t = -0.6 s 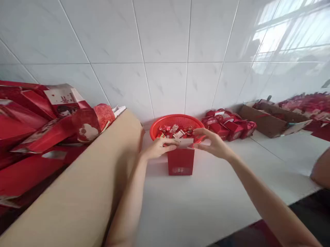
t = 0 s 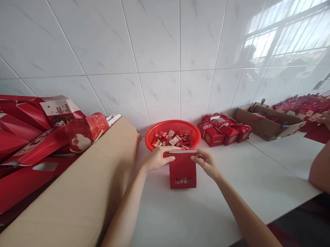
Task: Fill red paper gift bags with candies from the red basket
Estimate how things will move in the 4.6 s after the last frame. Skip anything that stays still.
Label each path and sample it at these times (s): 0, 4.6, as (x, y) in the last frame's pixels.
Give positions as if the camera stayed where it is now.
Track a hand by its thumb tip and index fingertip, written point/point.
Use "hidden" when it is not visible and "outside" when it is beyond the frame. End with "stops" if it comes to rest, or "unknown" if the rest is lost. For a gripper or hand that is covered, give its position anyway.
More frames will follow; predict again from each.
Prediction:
red paper gift bag with window: (183, 169) (256, 138)
left hand: (175, 158)/(181, 148) (169, 145)/(160, 154)
right hand: (191, 156)/(191, 159) (194, 165)/(187, 159)

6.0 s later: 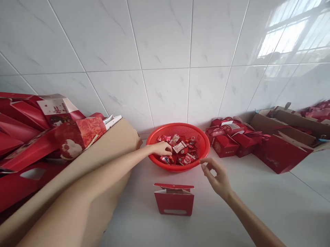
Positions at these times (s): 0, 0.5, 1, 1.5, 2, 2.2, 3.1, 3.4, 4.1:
red candy packet with black and white label: hidden hidden hidden (179, 137) (181, 138) (183, 142) (193, 135) (195, 133) (193, 135)
left hand: (170, 156)/(171, 156) (172, 164)/(169, 160) (175, 151)/(173, 152) (186, 136)/(185, 137) (186, 143)/(185, 142) (183, 140)/(183, 141) (168, 163)/(164, 156) (176, 147)/(173, 147) (182, 137)/(183, 138)
right hand: (203, 164)/(200, 164) (186, 145)/(184, 146) (186, 145)/(185, 146) (184, 144)/(187, 146) (188, 139)/(187, 141) (186, 142)/(183, 141) (192, 138)/(191, 138) (194, 135)/(192, 135) (193, 135)/(190, 137)

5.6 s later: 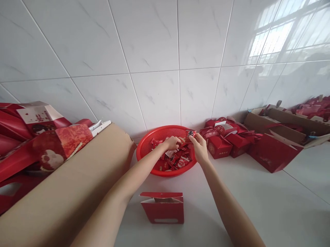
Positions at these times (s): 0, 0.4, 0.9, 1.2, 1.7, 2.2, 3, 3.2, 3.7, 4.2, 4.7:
small orange wrapped candy: hidden hidden hidden hidden hidden (179, 136) (185, 138) (185, 138) (187, 137) (188, 136) (190, 136)
small dark wrapped candy: hidden hidden hidden hidden hidden hidden hidden hidden (180, 132) (183, 138) (184, 138)
left hand: (180, 147)/(181, 148) (181, 143)/(180, 144) (181, 145)/(182, 145) (181, 148)/(181, 148) (181, 144)/(179, 145) (180, 135)/(182, 136) (175, 157)/(177, 153) (178, 156)/(180, 152) (179, 135)/(178, 129) (182, 148)/(184, 141) (173, 144)/(174, 147)

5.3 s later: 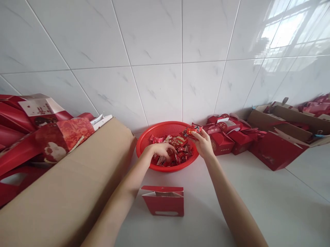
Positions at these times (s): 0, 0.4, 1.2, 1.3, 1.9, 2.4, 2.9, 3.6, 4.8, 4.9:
red paper gift bag with window: (164, 202) (164, 202) (164, 202) (164, 202) (164, 202) (164, 186) (167, 188) stops
red candy packet with black and white label: (196, 128) (196, 128) (194, 138) (195, 142) (195, 149) (189, 147) (176, 149) (176, 156) (172, 154) (175, 148)
small orange wrapped candy: (191, 132) (191, 132) (186, 146) (186, 152) (184, 160) (179, 159) (168, 159) hidden hidden hidden
small dark wrapped candy: (186, 134) (185, 134) (179, 152) (180, 159) (184, 169) hidden hidden hidden hidden hidden
red candy packet with round emblem: hidden hidden (165, 150) (166, 158) (173, 171) (168, 165) (164, 167) hidden hidden hidden
left hand: (169, 162)/(177, 155) (176, 155)/(172, 153) (166, 156)/(170, 145) (167, 163)/(171, 144) (158, 195)/(164, 176) (158, 159)/(162, 161) (162, 173)/(168, 157) (159, 171)/(162, 168) (160, 180)/(166, 162) (160, 180)/(165, 162)
right hand: (192, 131)/(194, 129) (192, 132)/(193, 129) (189, 145)/(187, 136) (189, 151)/(187, 141) (189, 158)/(189, 148) (180, 159)/(183, 146) (168, 158)/(175, 153) (167, 163)/(167, 152) (162, 160)/(168, 155) (169, 152)/(175, 150)

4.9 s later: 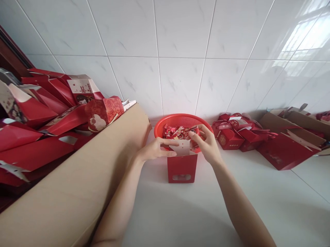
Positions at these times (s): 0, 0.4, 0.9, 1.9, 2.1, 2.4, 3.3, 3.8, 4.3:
red candy packet with black and white label: (194, 132) (187, 137) (182, 152) hidden hidden hidden hidden hidden hidden
right hand: (189, 133)/(192, 134) (189, 136)/(188, 134) (186, 154)/(183, 153) unknown

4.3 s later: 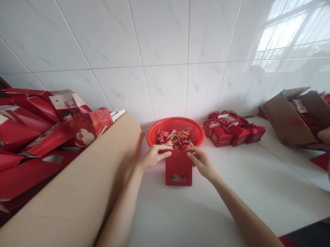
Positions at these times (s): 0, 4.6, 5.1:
red paper gift bag with window: (179, 167) (282, 138) (282, 138)
right hand: (187, 153)/(185, 155) (210, 162)/(208, 165) (198, 179)/(195, 157)

